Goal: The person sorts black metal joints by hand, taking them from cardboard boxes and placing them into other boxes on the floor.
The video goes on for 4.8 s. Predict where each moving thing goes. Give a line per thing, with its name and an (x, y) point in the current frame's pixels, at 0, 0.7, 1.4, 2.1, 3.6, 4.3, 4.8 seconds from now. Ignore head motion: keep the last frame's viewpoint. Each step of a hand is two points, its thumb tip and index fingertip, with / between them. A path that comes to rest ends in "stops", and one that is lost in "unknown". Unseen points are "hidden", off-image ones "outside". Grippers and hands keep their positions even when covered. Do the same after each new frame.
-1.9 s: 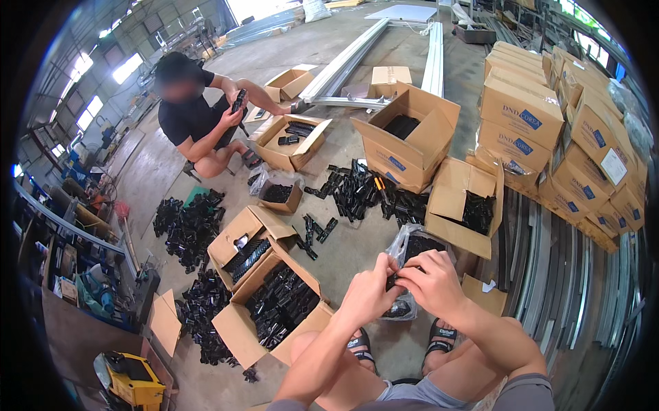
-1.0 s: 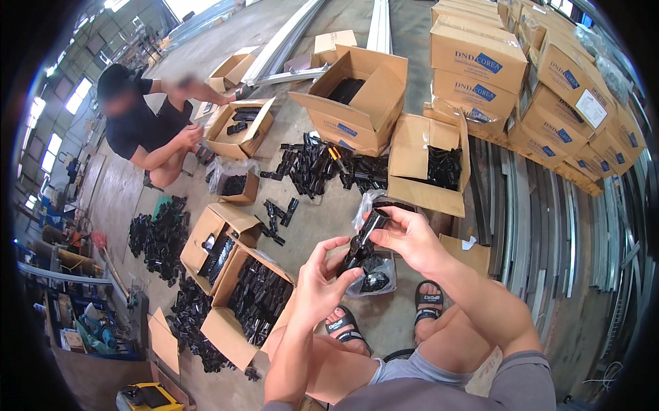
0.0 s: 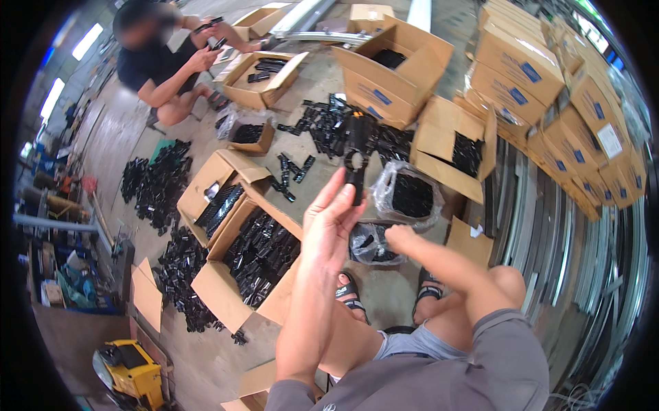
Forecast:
black metal pipe joint: (356, 156) (370, 154) (373, 155) (401, 171) (404, 175) (436, 190) (325, 158)
left hand: (348, 189)/(342, 172) (362, 184)/(357, 166) (367, 189)/(362, 171) (394, 209)/(386, 184) (395, 214)/(385, 187) (413, 225)/(407, 196) (317, 198)/(297, 173)
right hand: (394, 243)/(394, 240) (380, 246)/(382, 245) (407, 183)/(403, 177) (423, 198)/(424, 188) (420, 206)/(428, 207) (428, 195)/(447, 220) (466, 176)/(473, 216)

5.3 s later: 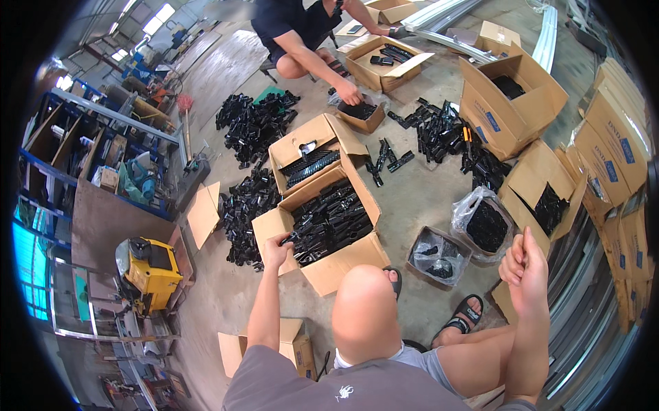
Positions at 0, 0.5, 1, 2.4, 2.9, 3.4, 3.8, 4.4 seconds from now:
left hand: (291, 243)/(288, 233) (298, 228)/(297, 217) (328, 216)/(321, 206) (322, 211)/(303, 206) (315, 208)/(307, 209) (304, 203)/(310, 203) (433, 208)/(427, 205) (410, 167)/(401, 154)
right hand: (532, 226)/(523, 259) (517, 223)/(510, 249) (509, 219)/(501, 245) (495, 218)/(485, 238) (492, 219)/(483, 237) (508, 219)/(497, 234) (540, 212)/(523, 238) (465, 282)/(467, 270)

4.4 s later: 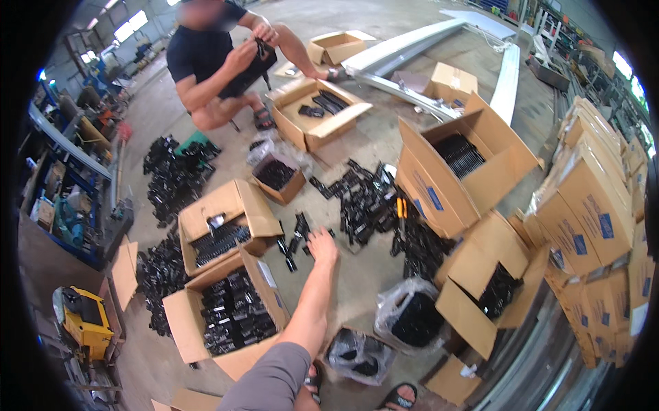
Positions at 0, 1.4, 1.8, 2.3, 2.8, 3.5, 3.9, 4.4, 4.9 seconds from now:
black metal joint half: hidden (334, 250) (332, 262) (348, 267) (372, 274) (404, 369) (411, 386) (393, 402) (389, 393)
black metal joint half: hidden (361, 299) (361, 299) (373, 294) (381, 319) hidden hidden hidden outside
left hand: (334, 242)/(323, 227) (336, 258)/(332, 267) (326, 275)/(319, 265) (363, 293)/(365, 286) (384, 286)/(384, 282) (410, 383)/(422, 368) (408, 398)/(416, 363) outside/(406, 383) outside/(391, 376)
right hand: outside/(382, 399) outside outside outside outside (476, 362)/(461, 342) (449, 383)/(435, 362) (414, 404)/(401, 370) (398, 401)/(406, 370)

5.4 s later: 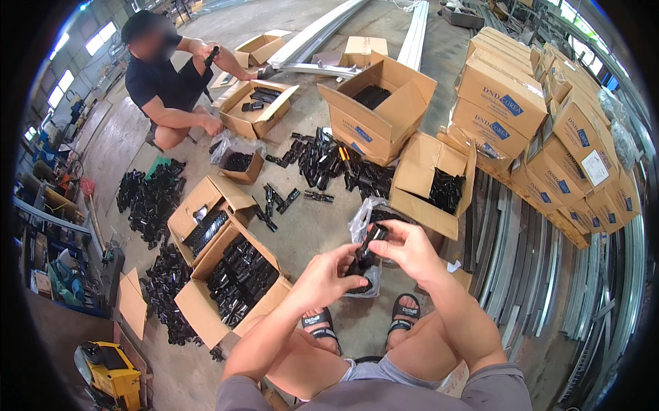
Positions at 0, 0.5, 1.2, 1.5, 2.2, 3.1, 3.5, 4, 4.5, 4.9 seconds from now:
black metal joint half: (366, 253) (346, 238) (357, 232) (353, 232) (360, 245) (367, 248) (370, 249) (368, 251) (375, 250) (381, 251)
black metal joint half: (368, 249) (314, 242) (317, 238) (311, 242) (326, 256) (352, 257) (358, 259) (356, 258) (370, 256) (382, 252)
left hand: (364, 282)/(360, 244) (339, 266)/(344, 220) (346, 259)/(354, 215) (343, 255)/(347, 210) (346, 273)/(362, 226) (356, 279)/(365, 229) (360, 281)/(366, 229) (361, 282)/(366, 229) (372, 278)/(373, 235) (377, 283)/(378, 236)
right hand: (372, 245)/(370, 228) (400, 241)/(403, 239) (392, 235)/(393, 228) (400, 210)/(390, 207) (374, 253)/(371, 247) (390, 234)/(385, 218) (393, 232)/(387, 217) (387, 235)/(385, 220) (396, 229)/(393, 215) (400, 231)/(398, 218)

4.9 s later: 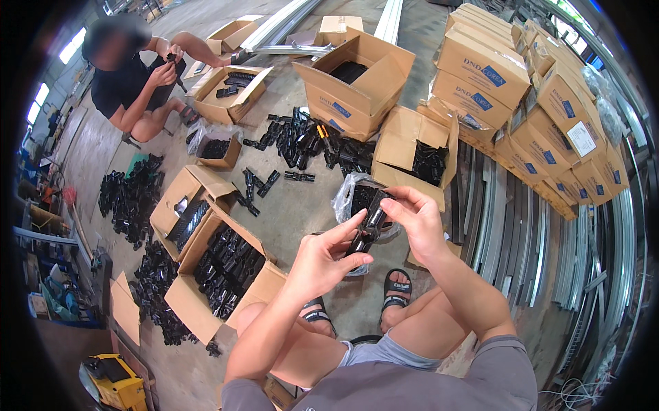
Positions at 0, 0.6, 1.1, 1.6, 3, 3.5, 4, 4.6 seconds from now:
black metal joint half: (368, 226) (353, 207) (309, 177) (327, 180) (373, 200) (368, 200) (369, 201) (374, 206)
black metal joint half: (371, 223) (356, 205) (311, 174) (330, 177) (377, 198) (372, 198) (374, 200) (378, 204)
left hand: (367, 260)/(363, 211) (351, 235)/(339, 196) (317, 205)/(300, 174) (334, 201)/(320, 170) (376, 239)/(359, 193) (373, 238)/(354, 192) (374, 240)/(357, 194) (377, 244)/(362, 197)
right hand: (385, 204)/(383, 191) (391, 181)/(376, 189) (348, 260)/(349, 258) (355, 256)/(354, 253) (389, 201)/(389, 192) (385, 202)/(385, 190) (386, 200)/(385, 193) (394, 198)/(392, 197)

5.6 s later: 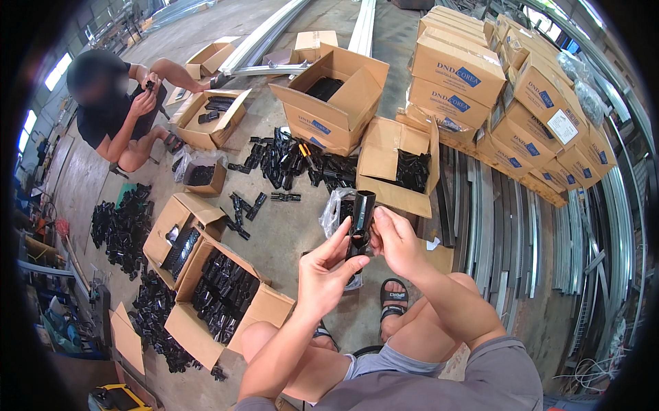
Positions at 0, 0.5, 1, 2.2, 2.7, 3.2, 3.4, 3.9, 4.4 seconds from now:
black metal joint half: (360, 225) (355, 223) (361, 242) (357, 243) (374, 242) (360, 233) (356, 238) (342, 240) (334, 224)
black metal joint half: (364, 223) (359, 221) (364, 240) (359, 239) (375, 238) (361, 229) (357, 234) (344, 236) (338, 220)
left hand: (365, 261)/(345, 218) (362, 261)/(343, 220) (335, 259)/(353, 233) (360, 263)/(348, 233) (378, 271)/(365, 244) (354, 260)/(345, 244) (351, 265)/(343, 245) (340, 269)/(335, 246) (343, 254)/(328, 229)
right hand: (376, 211)/(371, 231) (371, 218)/(372, 216) (362, 236)/(361, 231) (358, 238)/(355, 224) (388, 218)/(381, 210) (377, 210)/(368, 202) (369, 215)/(362, 208) (358, 203)/(339, 205) (374, 230)/(374, 230)

